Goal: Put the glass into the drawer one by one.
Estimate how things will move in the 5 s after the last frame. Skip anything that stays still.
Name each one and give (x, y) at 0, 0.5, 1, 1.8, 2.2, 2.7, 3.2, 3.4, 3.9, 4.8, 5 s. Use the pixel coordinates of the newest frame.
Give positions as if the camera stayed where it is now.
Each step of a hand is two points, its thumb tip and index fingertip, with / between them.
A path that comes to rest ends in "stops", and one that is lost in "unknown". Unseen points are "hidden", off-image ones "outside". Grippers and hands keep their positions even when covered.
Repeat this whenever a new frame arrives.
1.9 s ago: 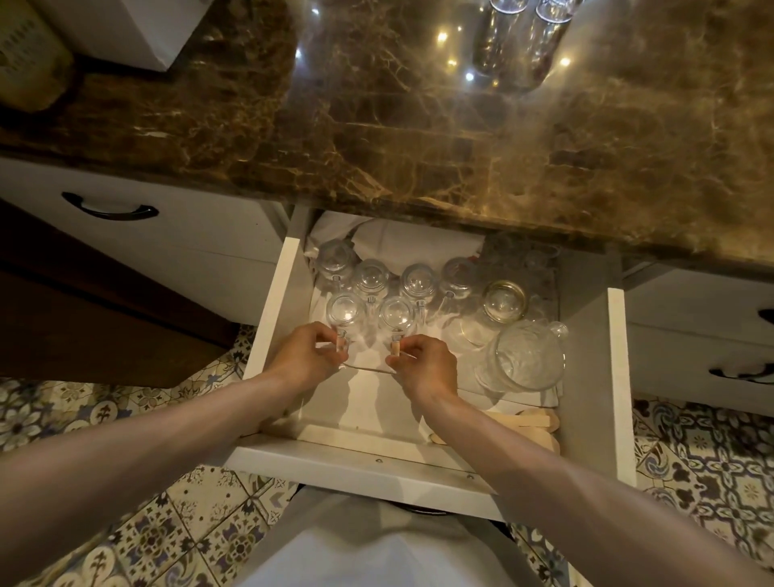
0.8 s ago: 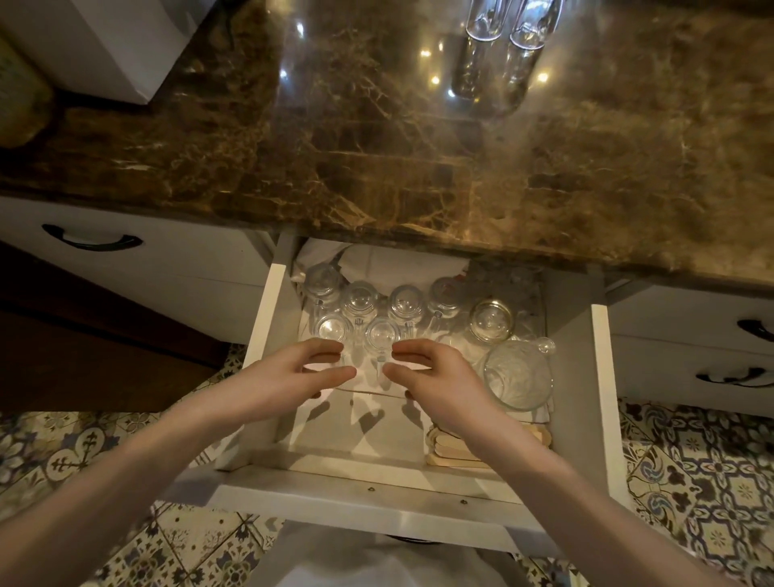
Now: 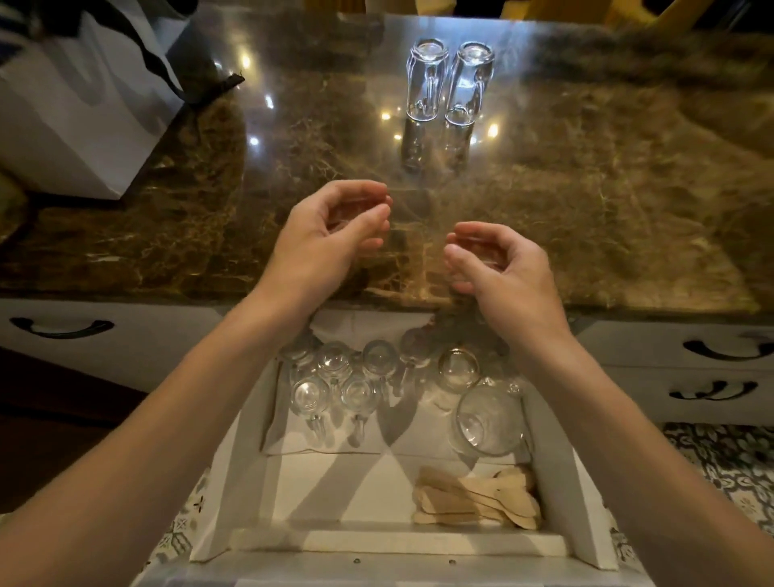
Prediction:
clear glass mug with handle: (424, 80) (424, 80) (424, 80) (436, 67) (435, 72) (428, 86) (427, 78) (412, 90) (391, 99) (401, 246) (394, 302)
clear glass mug with handle: (468, 84) (468, 84) (468, 84) (479, 74) (480, 80) (475, 87) (484, 85) (472, 95) (462, 101) (477, 254) (469, 313)
left hand: (387, 207)/(390, 185) (422, 118)/(424, 105) (438, 78)/(430, 67) (447, 74)/(440, 67) (444, 79)/(437, 70) (438, 95)/(429, 83) (435, 95)/(425, 81) (422, 109)/(413, 93) (397, 134)/(390, 108) (403, 320)/(402, 284) (401, 377)/(400, 342)
right hand: (450, 241)/(456, 221) (483, 124)/(496, 116) (489, 79)/(498, 78) (474, 82)/(480, 82) (474, 87)/(479, 86) (471, 99)/(476, 94) (476, 108)/(486, 97) (466, 123)/(475, 109) (463, 148)/(475, 127) (462, 333)/(478, 290) (453, 387)/(468, 350)

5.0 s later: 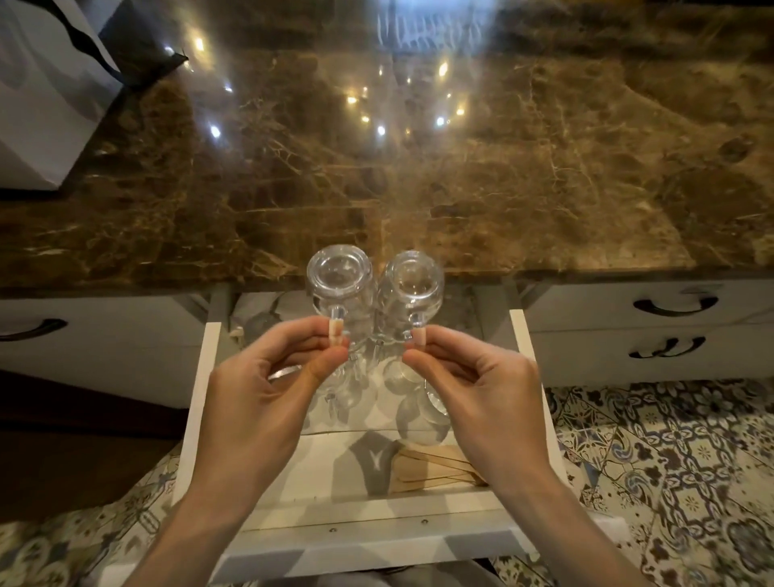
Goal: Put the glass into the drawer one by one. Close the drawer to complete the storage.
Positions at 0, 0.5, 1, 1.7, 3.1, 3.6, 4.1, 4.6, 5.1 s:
clear glass mug with handle: (341, 288) (354, 371) (351, 390) (361, 398) (356, 407) stops
clear glass mug with handle: (410, 292) (410, 371) (399, 392) (399, 373) (395, 381) stops
white drawer with black handle: (369, 430) (369, 430) (369, 430) (369, 430) (369, 430) (369, 430) (369, 430) (374, 403) (371, 400)
left hand: (350, 360)/(346, 326) (354, 427)/(353, 403) (354, 440)/(348, 422) (359, 444)/(357, 437) (344, 338)/(353, 314) (310, 203)/(294, 173) (312, 229)/(302, 194) (311, 239)/(303, 205) (310, 234)/(301, 201)
right hand: (403, 364)/(413, 328) (394, 430)/(398, 414) (382, 436)/(393, 431) (380, 410)/(381, 407) (384, 419)/(384, 413) (414, 398)/(393, 397) (459, 558)/(437, 574) (413, 549)/(385, 533) (399, 538)/(392, 534)

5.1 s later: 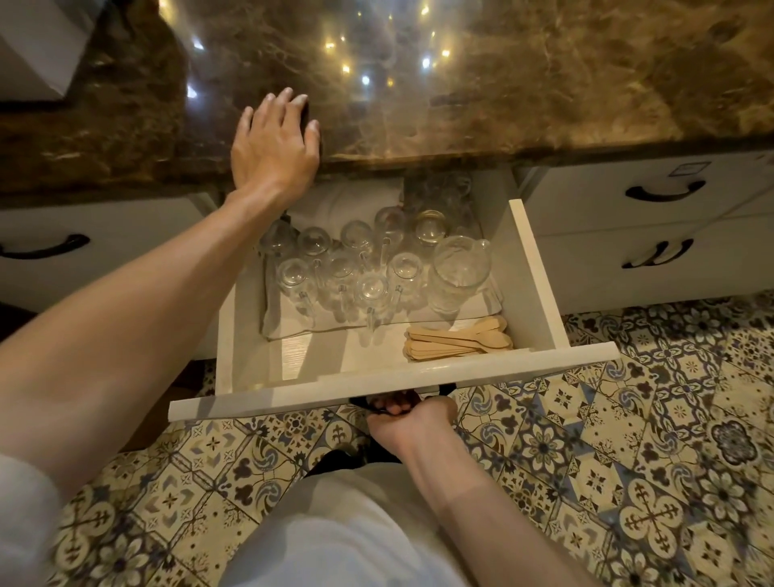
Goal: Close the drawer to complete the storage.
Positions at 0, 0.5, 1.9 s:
white drawer with black handle: (380, 300) (382, 272) (380, 224)
right hand: (418, 394)/(412, 383) (416, 360)/(410, 352) (397, 251)/(390, 237)

